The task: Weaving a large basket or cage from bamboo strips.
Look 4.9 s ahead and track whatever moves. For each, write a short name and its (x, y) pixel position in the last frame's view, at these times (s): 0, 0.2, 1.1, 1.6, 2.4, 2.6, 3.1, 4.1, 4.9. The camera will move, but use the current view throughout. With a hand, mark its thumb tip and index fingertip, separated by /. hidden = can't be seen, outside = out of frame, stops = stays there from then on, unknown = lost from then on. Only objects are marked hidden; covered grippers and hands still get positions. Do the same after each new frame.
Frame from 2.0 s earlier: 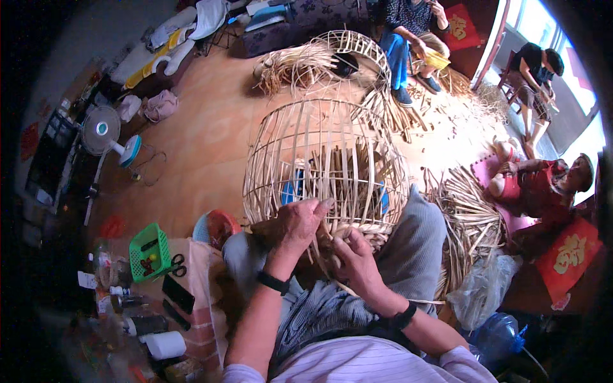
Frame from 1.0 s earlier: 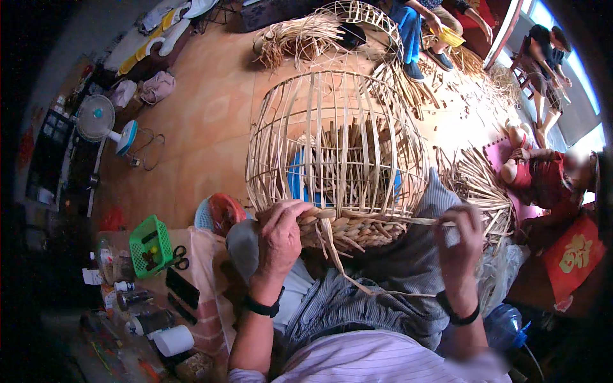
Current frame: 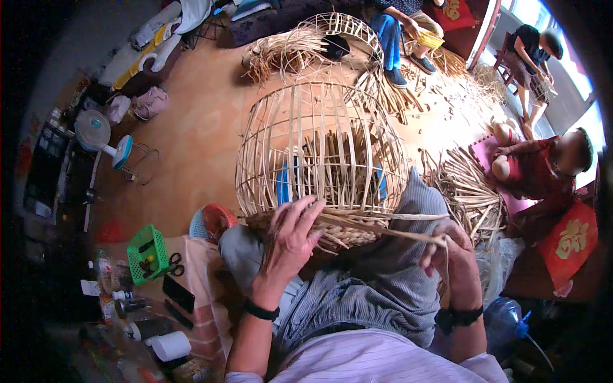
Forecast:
flat dried weaving strip: (393, 215) (388, 214) (426, 218) (426, 218) (395, 238) (397, 239) (422, 236) (375, 250) (361, 231)
long tapered weaving strip: (402, 235) (389, 234) (371, 160) (336, 199) (290, 217) (286, 208) (287, 201) (422, 220) (407, 217)
left hand: (316, 229)/(322, 202) (321, 228)/(325, 196) (333, 236)/(326, 200) (333, 223)/(323, 210) (317, 204)/(324, 201) (308, 199)/(321, 195) (262, 208)/(265, 197) (327, 209)/(342, 192) (340, 205)/(345, 199)
right hand: (437, 242)/(426, 235) (398, 243)/(393, 219) (354, 166)/(346, 161) (340, 196)/(342, 180) (369, 240)/(370, 231) (370, 241)/(373, 235) (356, 229)/(367, 225) (400, 243)/(401, 235) (387, 244)/(379, 258)

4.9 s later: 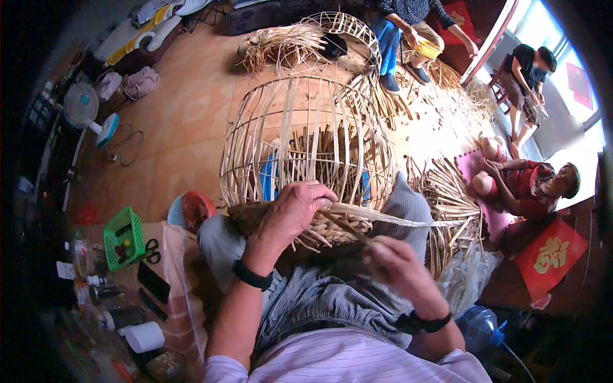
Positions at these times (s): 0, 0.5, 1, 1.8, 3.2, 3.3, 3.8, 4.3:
large bamboo basket frame: (308, 161) (311, 160) (308, 157) (312, 160) (326, 162) (323, 162) (313, 160) (313, 162)
flat dried weaving strip: (350, 230) (407, 206) (382, 141) (333, 149) (311, 191) (304, 187) (295, 186) (299, 187)
long tapered weaving strip: (393, 220) (385, 220) (379, 222) (379, 222) (319, 243) (314, 237) hidden hidden
left hand: (326, 203)/(332, 197) (323, 217)/(333, 203) (326, 227)/(332, 184) (321, 226)/(328, 203) (306, 220)/(294, 206) (299, 214)/(287, 202) (288, 207)/(284, 203) (288, 210)/(283, 205)
right hand: (373, 244)/(364, 258) (448, 228)/(422, 226) (365, 153)/(357, 156) (345, 199)/(349, 175) (317, 220)/(333, 219) (309, 216)/(326, 214) (311, 210)/(319, 204) (308, 210)/(322, 207)

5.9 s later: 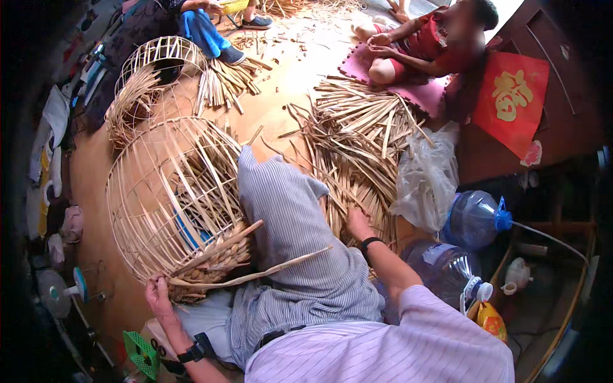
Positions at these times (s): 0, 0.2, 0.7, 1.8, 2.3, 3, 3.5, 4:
large bamboo basket frame: (179, 206) (177, 207) (180, 204) (159, 227) (154, 235) (156, 231) (158, 233) (160, 228)
long tapered weaving strip: (263, 274) (263, 274) (266, 272) (221, 286) (254, 264) stops
thick dried weaving strip: hidden hidden (369, 212) (191, 267) (186, 267) stops
left hand: (159, 280)/(161, 276) (161, 280)/(162, 276) (162, 277)/(164, 274) (178, 274)/(168, 263) (182, 267)/(176, 259) (181, 268)/(169, 256) (180, 270)/(170, 261) (180, 273)/(174, 269)
right hand: (351, 217)/(349, 214) (353, 232)/(357, 227) (373, 202)/(375, 196) (216, 270)/(195, 258) (197, 271)/(186, 264) (191, 270)/(180, 259) (185, 272)/(175, 263) (191, 275)/(182, 261)

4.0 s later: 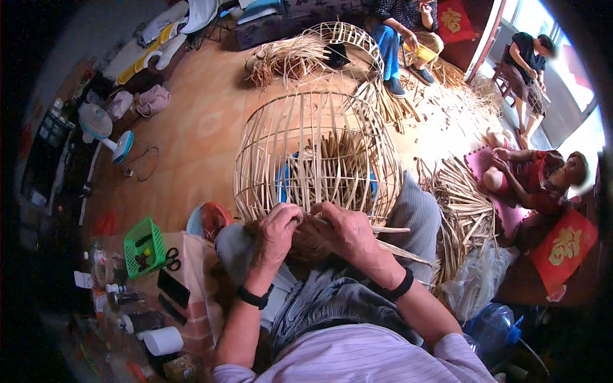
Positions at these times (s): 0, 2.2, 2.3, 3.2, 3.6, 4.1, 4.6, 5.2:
large bamboo basket frame: (319, 172) (312, 171) (312, 172) (309, 175) (318, 172) (326, 174) (331, 165) (322, 164)
thick dried weaving strip: (308, 218) (313, 233) (313, 233) (315, 211) (316, 222) (316, 221) (307, 220) (309, 215)
left hand: (296, 220)/(299, 213) (305, 222)/(313, 211) (306, 221)/(314, 210) (309, 218)/(317, 205) (310, 221)/(313, 208) (306, 221)/(306, 216) (303, 219)/(300, 214) (302, 216)/(306, 211)
right hand: (315, 229)/(317, 213) (317, 253)/(319, 240) (318, 253)/(320, 240) (325, 217)/(325, 207) (321, 229)/(330, 222) (323, 240)/(325, 227) (316, 234)/(323, 225) (314, 231)/(313, 216)

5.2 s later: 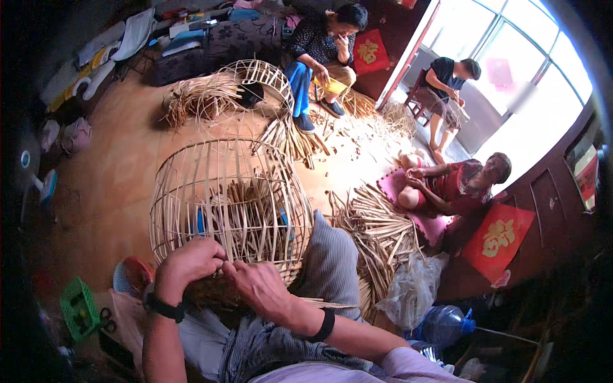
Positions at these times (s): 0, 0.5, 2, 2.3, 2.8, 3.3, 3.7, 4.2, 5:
large bamboo basket frame: (232, 213) (229, 215) (228, 219) (229, 219) (232, 218) (234, 219) (230, 220) (228, 222) (224, 224)
thick dried weaving strip: (226, 265) (225, 266) (234, 276) (237, 298) (241, 316) (227, 313) (227, 314) (231, 316) (221, 302)
left hand: (219, 266)/(222, 261) (216, 257)/(217, 254) (223, 265)/(225, 260) (223, 259)/(224, 254) (222, 252)/(218, 248) (223, 255)/(227, 242) (224, 258)/(230, 241) (224, 259)/(230, 238) (230, 256)/(231, 246)
right hand: (233, 281)/(230, 267) (238, 281)/(231, 264) (251, 302)/(240, 289) (250, 335)/(239, 321) (253, 289)/(253, 272) (244, 260)/(249, 254) (242, 267)/(246, 247) (240, 264)/(242, 257) (243, 253)/(250, 244)

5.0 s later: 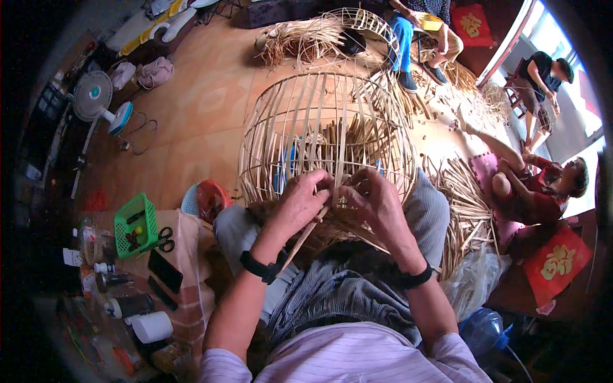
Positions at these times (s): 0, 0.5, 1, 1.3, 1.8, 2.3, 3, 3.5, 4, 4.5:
large bamboo basket frame: (329, 158) (336, 156) (335, 158) (331, 155) (332, 151) (317, 160) (322, 151) (312, 153) (324, 159) (324, 157)
thick dried weaving strip: (302, 239) (296, 239) (306, 231) (303, 228) (315, 216) hidden hidden hidden hidden hidden
left hand: (326, 193)/(329, 184) (324, 191)/(327, 181) (324, 190)/(326, 184) (323, 192)/(325, 185) (329, 196)/(329, 181) (337, 201)/(337, 180) (343, 200)/(340, 177) (327, 207)/(329, 181) (224, 230)/(229, 227) (228, 220)/(231, 221)
right hand: (344, 192)/(352, 184) (339, 198)/(348, 188) (347, 189)/(351, 187) (337, 204)/(339, 193) (361, 180)/(359, 177) (363, 175)/(359, 178) (364, 182)/(361, 181) (412, 153)/(411, 154) (407, 177)/(400, 174) (389, 185)/(396, 187)

